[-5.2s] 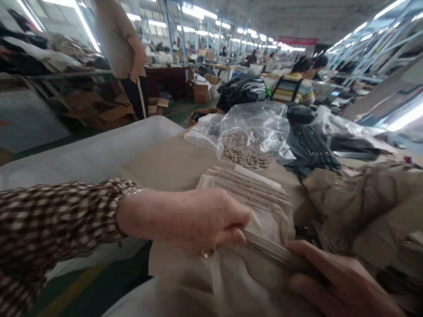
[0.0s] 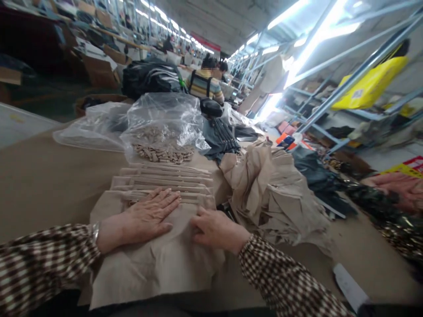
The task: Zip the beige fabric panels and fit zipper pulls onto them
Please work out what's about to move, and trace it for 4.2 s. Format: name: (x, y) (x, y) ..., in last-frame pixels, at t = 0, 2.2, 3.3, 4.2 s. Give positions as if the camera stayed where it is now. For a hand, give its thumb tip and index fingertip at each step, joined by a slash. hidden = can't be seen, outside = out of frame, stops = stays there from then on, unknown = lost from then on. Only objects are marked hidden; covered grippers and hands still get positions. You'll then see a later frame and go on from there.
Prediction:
beige zippered fabric panel: hidden (185, 286) (172, 244) (163, 259)
left hand: (169, 223)/(179, 203) (125, 242)/(144, 234) (164, 213)/(167, 214) (155, 246)/(175, 214)
right hand: (193, 242)/(194, 232) (205, 246)/(202, 254) (189, 200)/(195, 203) (295, 187)/(292, 189)

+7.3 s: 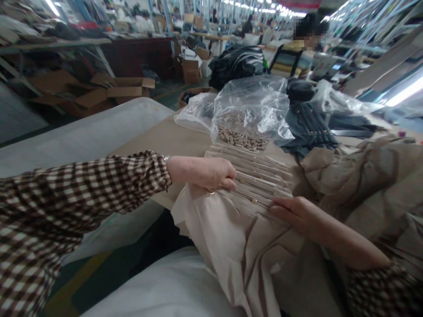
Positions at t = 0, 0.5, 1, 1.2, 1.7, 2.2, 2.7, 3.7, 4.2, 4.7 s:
beige zippered fabric panel: (238, 242) (235, 225) (236, 229) (224, 230) (233, 222) (233, 222) (233, 222) (233, 222) (233, 222) hidden
beige zippered fabric panel: hidden hidden hidden hidden hidden outside outside (326, 193) (276, 228) (220, 267)
left hand: (232, 185)/(223, 188) (230, 178)/(221, 178) (246, 209)/(251, 197) (238, 215)/(250, 198) (232, 217)/(247, 203) (236, 214)/(251, 204) (236, 205)/(254, 196) (371, 159)/(336, 167) (295, 116)/(294, 134) (252, 206)/(234, 212)
right hand: (269, 206)/(280, 218) (260, 191)/(267, 198) (260, 195)/(261, 196) (257, 243)/(256, 231) outside outside unknown

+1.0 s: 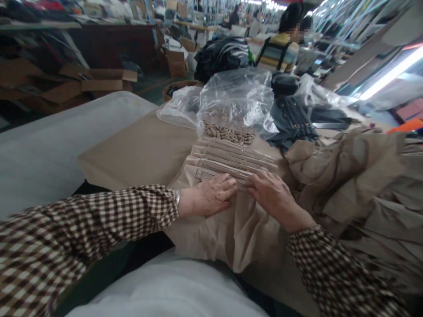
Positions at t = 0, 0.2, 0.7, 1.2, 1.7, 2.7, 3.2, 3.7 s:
beige zippered fabric panel: (225, 225) (213, 226) (221, 218) (221, 218) (221, 218) (221, 218) (221, 218) hidden
beige zippered fabric panel: hidden hidden hidden (408, 210) outside (303, 185) (256, 223) (199, 269)
left hand: (233, 204)/(238, 192) (226, 210)/(237, 193) (221, 213)/(235, 198) (224, 210)/(238, 199) (224, 201)/(241, 191) (341, 149)/(311, 158) (271, 106)/(272, 125) (230, 203)/(210, 211)
right hand: (247, 189)/(248, 190) (244, 237)/(244, 225) outside outside unknown

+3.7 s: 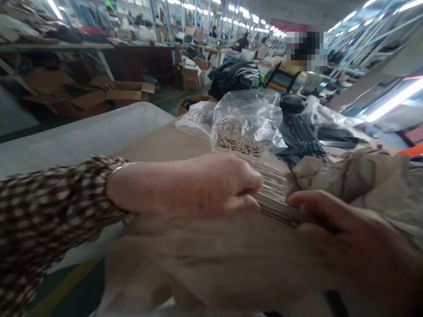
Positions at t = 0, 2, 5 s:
beige zippered fabric panel: (225, 260) (241, 251) (241, 251)
beige zippered fabric panel: hidden (379, 197) (358, 257)
left hand: (253, 205)/(238, 209) (230, 216)/(248, 204) (315, 209)/(307, 208)
right hand: (289, 223)/(287, 209) (379, 187)/(383, 186) unknown

